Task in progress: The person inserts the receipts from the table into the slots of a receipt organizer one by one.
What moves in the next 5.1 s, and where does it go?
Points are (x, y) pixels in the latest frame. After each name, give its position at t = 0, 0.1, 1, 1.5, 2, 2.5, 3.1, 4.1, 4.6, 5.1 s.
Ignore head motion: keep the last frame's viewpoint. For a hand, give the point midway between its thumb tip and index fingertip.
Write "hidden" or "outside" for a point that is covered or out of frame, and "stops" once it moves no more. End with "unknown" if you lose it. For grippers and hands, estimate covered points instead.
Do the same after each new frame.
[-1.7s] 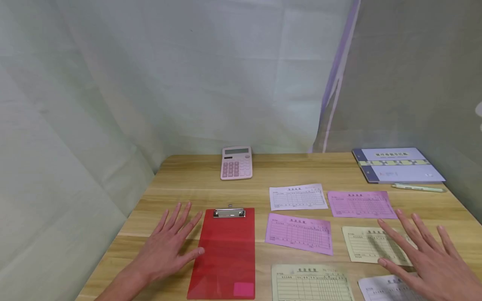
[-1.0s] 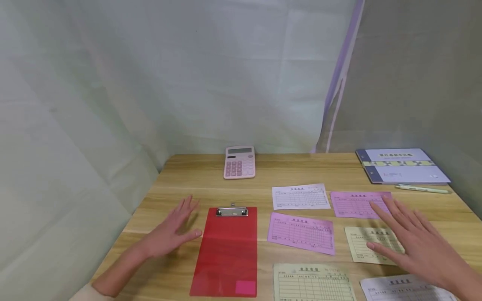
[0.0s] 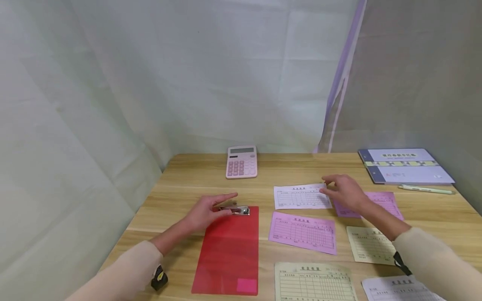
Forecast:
white receipt: (302, 197) (302, 197) (301, 194) (296, 192) (286, 182) (264, 211) (241, 232) (235, 234) (235, 234) (233, 229)
right hand: (314, 184) (313, 185) (312, 182) (307, 176) (298, 171) (274, 192) (251, 212) (243, 212) stops

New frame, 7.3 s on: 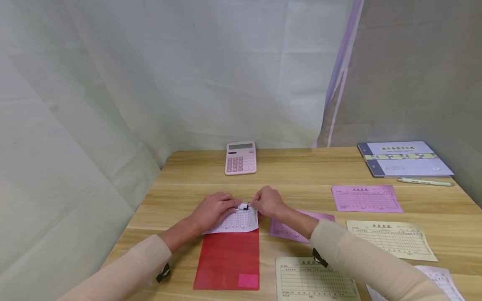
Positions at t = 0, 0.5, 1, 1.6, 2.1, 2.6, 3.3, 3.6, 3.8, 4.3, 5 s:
pink receipt: (287, 232) (287, 232) (287, 232) (287, 232) (287, 232) (287, 232) (308, 225) (311, 225) (311, 225) (306, 218) (268, 224)
right hand: (244, 207) (244, 207) (244, 207) (269, 185) (297, 194) (316, 213) (320, 218) (319, 214) (318, 212) (311, 203) (276, 205)

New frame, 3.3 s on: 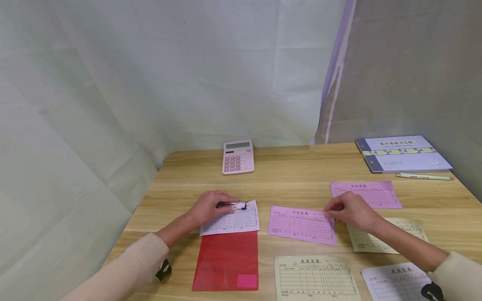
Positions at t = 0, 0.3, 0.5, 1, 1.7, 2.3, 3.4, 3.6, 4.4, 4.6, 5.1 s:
pink receipt: (302, 225) (305, 225) (305, 225) (299, 218) (261, 224) (250, 230) (231, 232) (230, 233) (228, 227) stops
right hand: (319, 216) (317, 212) (316, 210) (309, 201) (274, 203) (263, 208) (244, 208) stops

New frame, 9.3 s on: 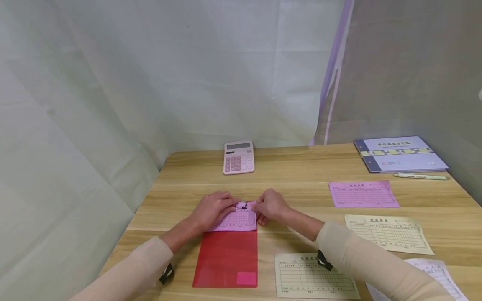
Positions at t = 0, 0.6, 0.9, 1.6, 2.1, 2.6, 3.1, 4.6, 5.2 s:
yellow receipt: (316, 277) (316, 277) (316, 277) (316, 277) (316, 277) (316, 274) (305, 246) (285, 217) (265, 223)
right hand: (245, 212) (261, 185) (280, 179) (318, 237) (328, 254) (326, 257) (317, 227) (294, 199) (273, 205)

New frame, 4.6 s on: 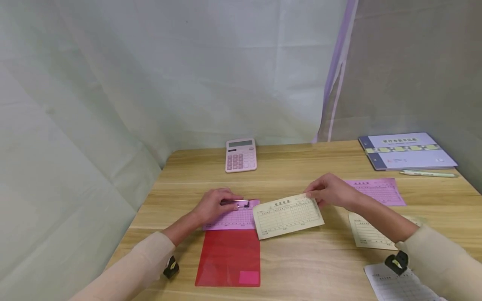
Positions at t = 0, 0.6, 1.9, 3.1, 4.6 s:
yellow receipt: (288, 216) (267, 222) (237, 224) (235, 220) (236, 217)
right hand: (297, 198) (276, 204) (248, 206) (248, 205) (250, 201)

